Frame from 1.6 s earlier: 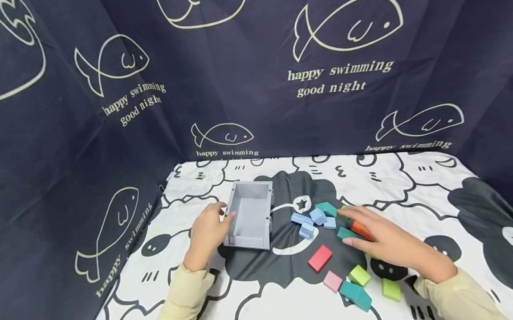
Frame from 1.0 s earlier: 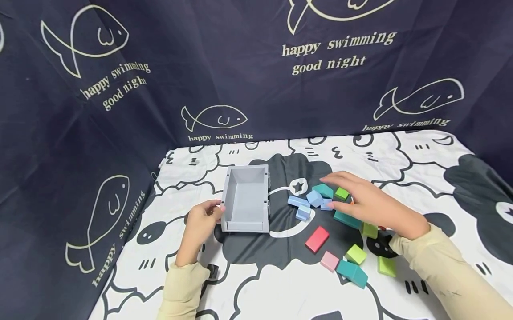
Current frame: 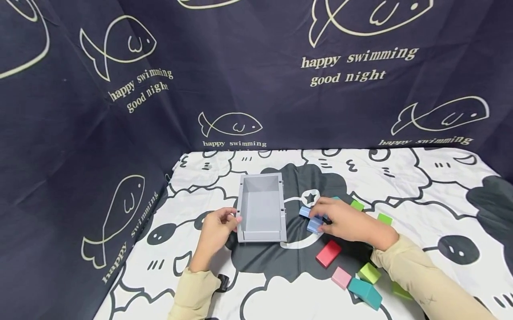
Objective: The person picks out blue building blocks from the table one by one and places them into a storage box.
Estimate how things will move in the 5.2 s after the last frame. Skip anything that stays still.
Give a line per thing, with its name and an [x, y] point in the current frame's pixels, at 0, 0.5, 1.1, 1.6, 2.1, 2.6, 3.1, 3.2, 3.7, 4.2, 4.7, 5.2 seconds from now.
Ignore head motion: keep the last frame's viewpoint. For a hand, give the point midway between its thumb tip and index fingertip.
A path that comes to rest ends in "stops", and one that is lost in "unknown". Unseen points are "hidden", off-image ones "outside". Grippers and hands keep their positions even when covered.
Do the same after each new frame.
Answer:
small light blue block: [317, 222] [317, 223] [315, 216] [294, 199] [267, 202] [255, 216] [252, 223] [253, 223] [255, 225] stops
right hand: [319, 225] [320, 226] [320, 217] [298, 199] [268, 206] [257, 218] [255, 223] [256, 223] [262, 225] stops

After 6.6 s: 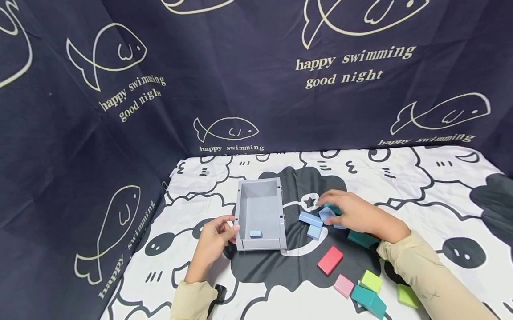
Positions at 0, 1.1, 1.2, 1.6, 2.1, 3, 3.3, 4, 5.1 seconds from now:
light blue cube: [326, 215] [326, 217] [326, 217] [324, 216] [321, 214] [307, 205] [294, 199] [263, 205] [254, 222]
right hand: [326, 214] [332, 218] [332, 217] [330, 216] [327, 215] [314, 205] [299, 202] [268, 209] [259, 221]

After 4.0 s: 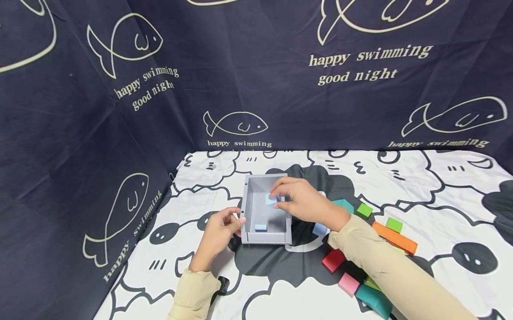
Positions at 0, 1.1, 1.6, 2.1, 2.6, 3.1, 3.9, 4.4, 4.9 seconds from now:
light blue cube: [272, 199] [261, 216] stops
right hand: [276, 203] [266, 215] [267, 218] [268, 218] [267, 219] [266, 221] [260, 221] [267, 228] [308, 211]

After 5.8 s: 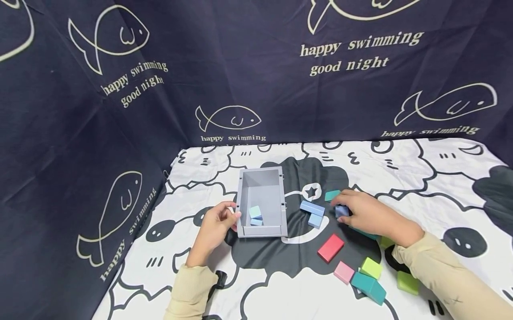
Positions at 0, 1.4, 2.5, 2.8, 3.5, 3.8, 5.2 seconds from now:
flat square blue block: [342, 212] [342, 212] [329, 198] [318, 190] [296, 189] [283, 195] [260, 218]
right hand: [340, 213] [345, 213] [333, 199] [322, 192] [298, 191] [285, 196] [266, 218]

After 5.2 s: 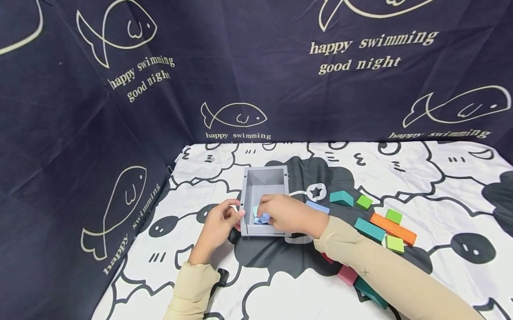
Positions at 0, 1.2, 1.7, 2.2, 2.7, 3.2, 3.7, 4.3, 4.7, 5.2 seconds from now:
right hand: [270, 218] [275, 219] [272, 218] [272, 219] [272, 218] [272, 218] [271, 218] [269, 218] [268, 217] [284, 206]

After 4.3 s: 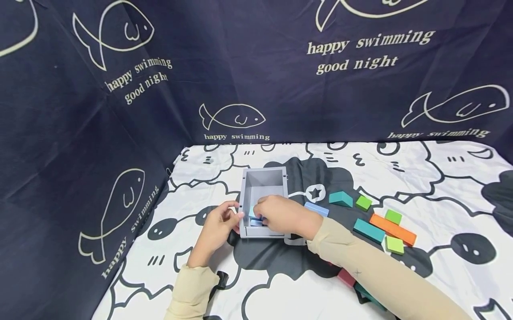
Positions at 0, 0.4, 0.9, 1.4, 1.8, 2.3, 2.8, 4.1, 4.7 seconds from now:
long blue block: [317, 209] [317, 209] [317, 209] [317, 209] [317, 209] [315, 212] [314, 211] [283, 188] [265, 195]
right hand: [268, 220] [267, 218] [282, 207] [302, 207] [311, 215] [314, 219] [313, 214] [280, 190] [263, 198]

